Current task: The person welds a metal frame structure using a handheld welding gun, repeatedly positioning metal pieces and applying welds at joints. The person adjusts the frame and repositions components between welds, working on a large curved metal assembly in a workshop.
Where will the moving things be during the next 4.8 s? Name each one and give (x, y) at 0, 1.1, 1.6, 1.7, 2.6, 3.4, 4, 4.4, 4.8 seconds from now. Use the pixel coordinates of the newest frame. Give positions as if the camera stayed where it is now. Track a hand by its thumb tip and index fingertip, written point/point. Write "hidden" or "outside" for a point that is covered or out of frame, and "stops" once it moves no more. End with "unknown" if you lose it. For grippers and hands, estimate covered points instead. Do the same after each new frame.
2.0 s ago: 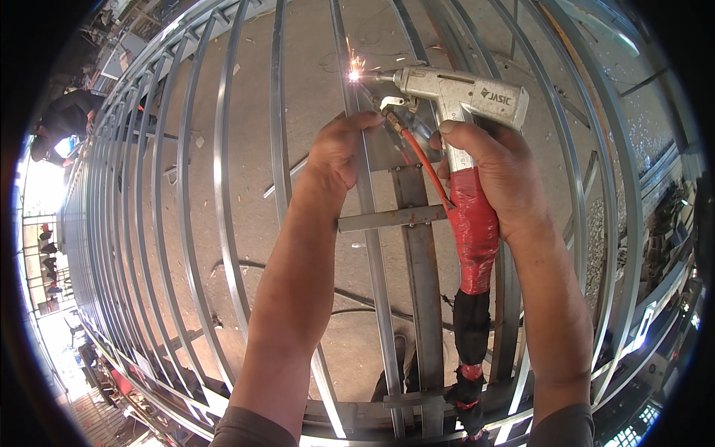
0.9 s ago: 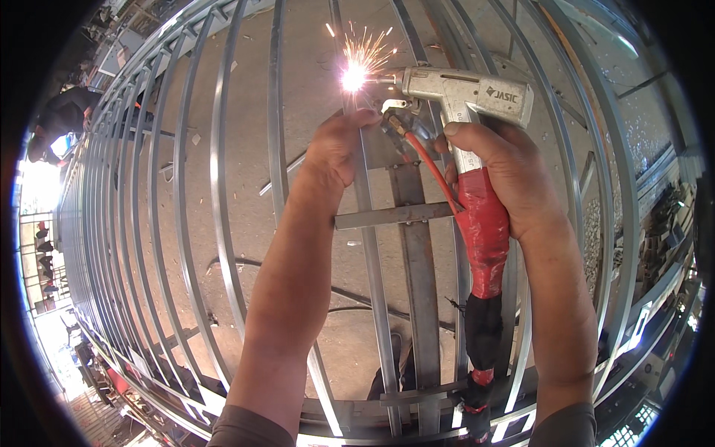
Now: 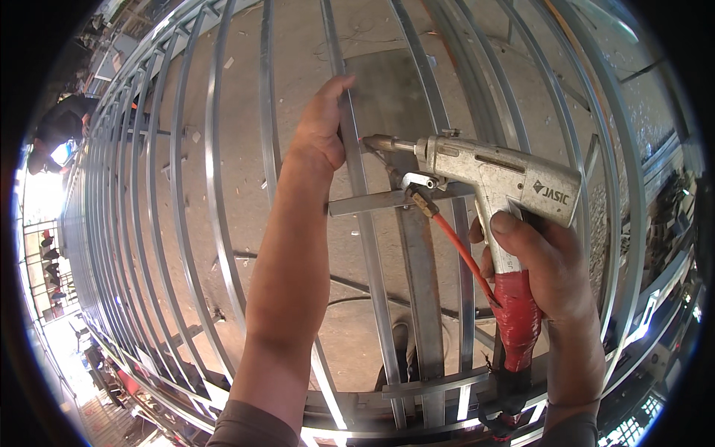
JASIC welding gun with red-taped handle: (503, 207) (503, 212) (508, 214) (524, 216) (469, 97) (438, 112) (435, 111) (437, 110) (446, 222)
left hand: (352, 72)/(367, 83) (343, 69)/(374, 72) (343, 66)/(376, 75) (338, 67)/(368, 75) (399, 88)/(395, 97) (393, 93)/(397, 96) (397, 92)/(395, 93) (396, 89)/(395, 94) (395, 95)/(395, 94)
right hand: (496, 222)/(486, 214) (494, 228)/(484, 228) (504, 227)/(492, 223) (527, 220)/(509, 216) (433, 79)/(462, 82) (398, 109)/(447, 116) (391, 108)/(446, 112) (392, 112)/(445, 106) (392, 221)/(472, 194)

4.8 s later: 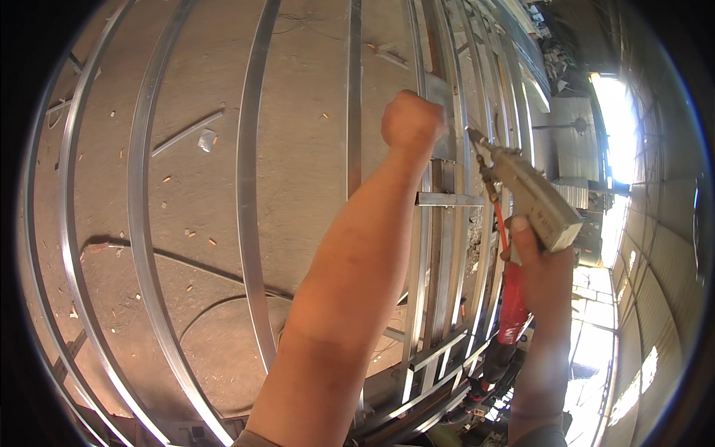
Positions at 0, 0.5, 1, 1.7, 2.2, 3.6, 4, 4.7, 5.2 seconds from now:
JASIC welding gun with red-taped handle: (528, 223) (513, 238) (508, 238) (508, 243) (546, 294) outside outside (330, 437) (331, 445)
metal spacing jig with two crossbars: (442, 263) (442, 263) (442, 263) (442, 263) (442, 263) outside hidden hidden hidden
left hand: (427, 116)/(420, 112) (427, 117)/(420, 113) (425, 113)/(418, 109) (427, 114)/(421, 111) (438, 101)/(414, 106) outside outside unknown
right hand: (516, 220)/(522, 211) (497, 238)/(502, 228) (489, 242)/(496, 231) (490, 247)/(497, 239) (531, 309)/(537, 288) outside/(474, 436) outside/(374, 433) (335, 445)/(337, 424) outside/(254, 437)

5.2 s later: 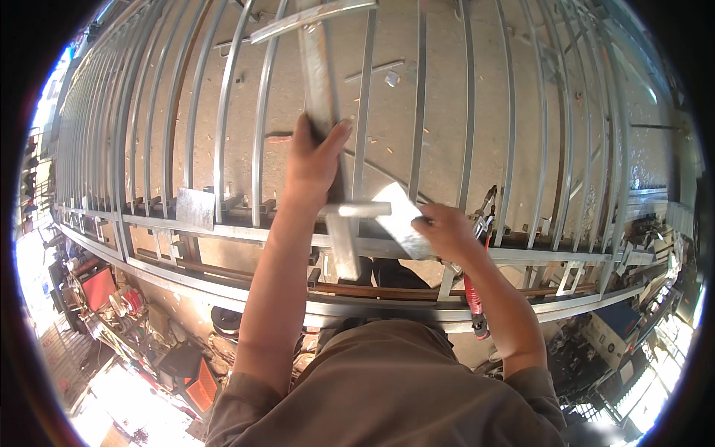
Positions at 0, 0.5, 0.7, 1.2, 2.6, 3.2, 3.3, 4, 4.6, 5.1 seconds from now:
JASIC welding gun with red-taped handle: (476, 246) (476, 246) (476, 246) (476, 246) (476, 246) (476, 246) (476, 246) (470, 258) (557, 105) (449, 16)
metal spacing jig with two crossbars: (325, 129) (391, 125) stops
rectangular sheet metal plate: (402, 220) (506, 202) (507, 184) (442, 14) (397, 20) stops
left hand: (346, 123)/(331, 116) (406, 124)/(380, 106) (406, 126)/(377, 105) (367, 23)/(331, 9) (386, 12)/(390, 16) (385, 13)/(388, 17) (385, 13)/(388, 16) (383, 13)/(384, 13) (388, 13)/(393, 12) (386, 11)/(391, 13)
right hand: (415, 225)/(423, 219) (525, 214)/(520, 212) (529, 194)/(521, 190) (456, 17)/(462, 20) (411, 19)/(419, 16) (409, 15)/(423, 17) (424, 29)/(446, 17) (453, 289)/(481, 262) (544, 160)/(557, 146) outside/(434, 2)

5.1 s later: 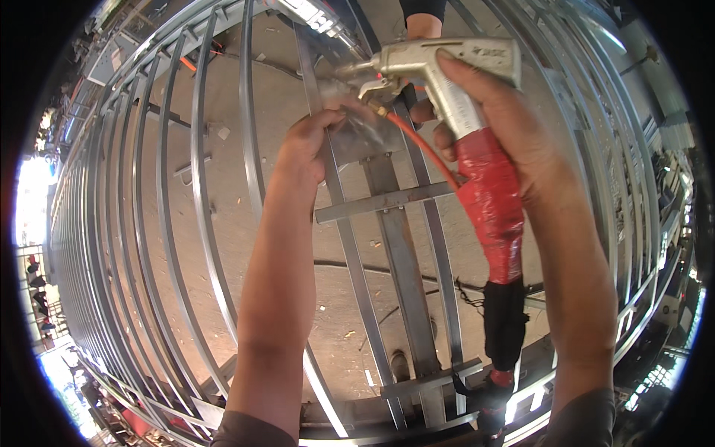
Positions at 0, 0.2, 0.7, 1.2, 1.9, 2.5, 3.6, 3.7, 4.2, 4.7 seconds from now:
JASIC welding gun with red-taped handle: (456, 101) (433, 110) (421, 112) (416, 118) (416, 121) (418, 123) (468, 204) (465, 206) stops
left hand: (340, 108)/(349, 107) (337, 113)/(345, 112) (339, 113)/(345, 109) (337, 114)/(342, 112) (337, 117)/(352, 112) (334, 116)/(348, 111) (334, 118)/(335, 117) (334, 117)/(335, 117) (330, 103)/(348, 108) (302, 92)/(337, 98)
right hand: (436, 58)/(424, 83) (421, 78)/(408, 96) (407, 79)/(395, 94) (402, 88)/(396, 106) (402, 90)/(395, 104) (401, 95)/(397, 106) (464, 190)/(443, 194) (459, 189)/(440, 195) (452, 193)/(431, 191) (450, 196)/(432, 197)

